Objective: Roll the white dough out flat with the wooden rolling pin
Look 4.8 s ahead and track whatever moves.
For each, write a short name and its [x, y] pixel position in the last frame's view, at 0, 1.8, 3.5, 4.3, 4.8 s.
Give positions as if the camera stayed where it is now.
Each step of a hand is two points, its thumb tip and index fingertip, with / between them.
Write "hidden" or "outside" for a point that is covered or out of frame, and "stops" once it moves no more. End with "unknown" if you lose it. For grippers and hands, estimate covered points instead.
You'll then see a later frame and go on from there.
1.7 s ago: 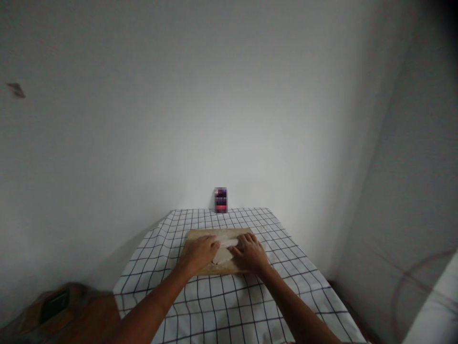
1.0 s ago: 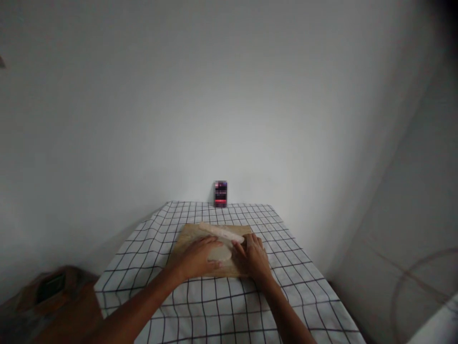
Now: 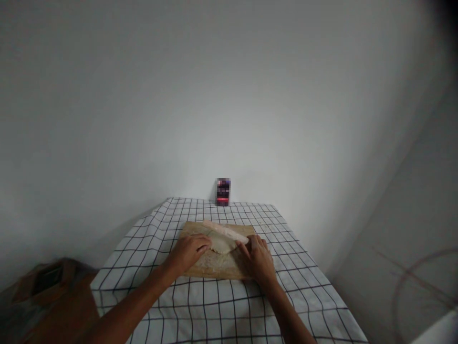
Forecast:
left hand: [207, 246]/[214, 246] [218, 221]/[215, 220] [220, 218]/[217, 223] unknown
right hand: [240, 241]/[244, 244] [241, 232]/[239, 232] [241, 223]/[242, 230] [243, 226]/[242, 232] [242, 222]/[242, 229]

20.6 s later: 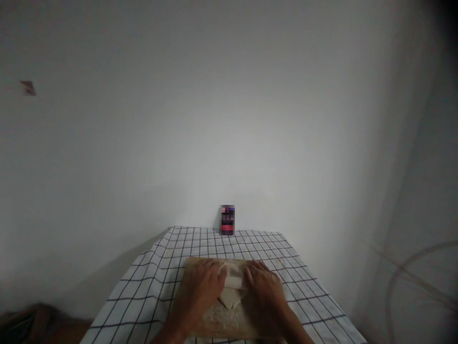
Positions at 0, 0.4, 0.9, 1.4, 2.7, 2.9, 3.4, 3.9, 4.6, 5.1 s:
wooden rolling pin: [233, 282] [236, 297] [232, 275] [233, 276] [235, 303] [233, 290] [233, 292] [232, 280] [232, 281] [233, 285]
right hand: [248, 275]/[243, 274] [247, 292]/[242, 287] [243, 261]/[240, 262] [246, 265]/[242, 265] [246, 281]/[249, 296] [242, 263]/[243, 270] [242, 268]/[238, 266] [234, 250]/[236, 261] [236, 254]/[235, 263] [239, 263]/[234, 265]

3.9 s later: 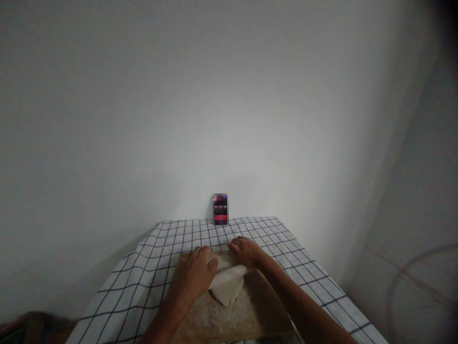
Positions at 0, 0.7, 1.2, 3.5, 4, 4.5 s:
right hand: [228, 242]/[230, 253] [230, 246]/[230, 255] [233, 256]/[229, 258] [235, 257]/[234, 262] [234, 258]/[233, 260] [232, 251]/[232, 255]

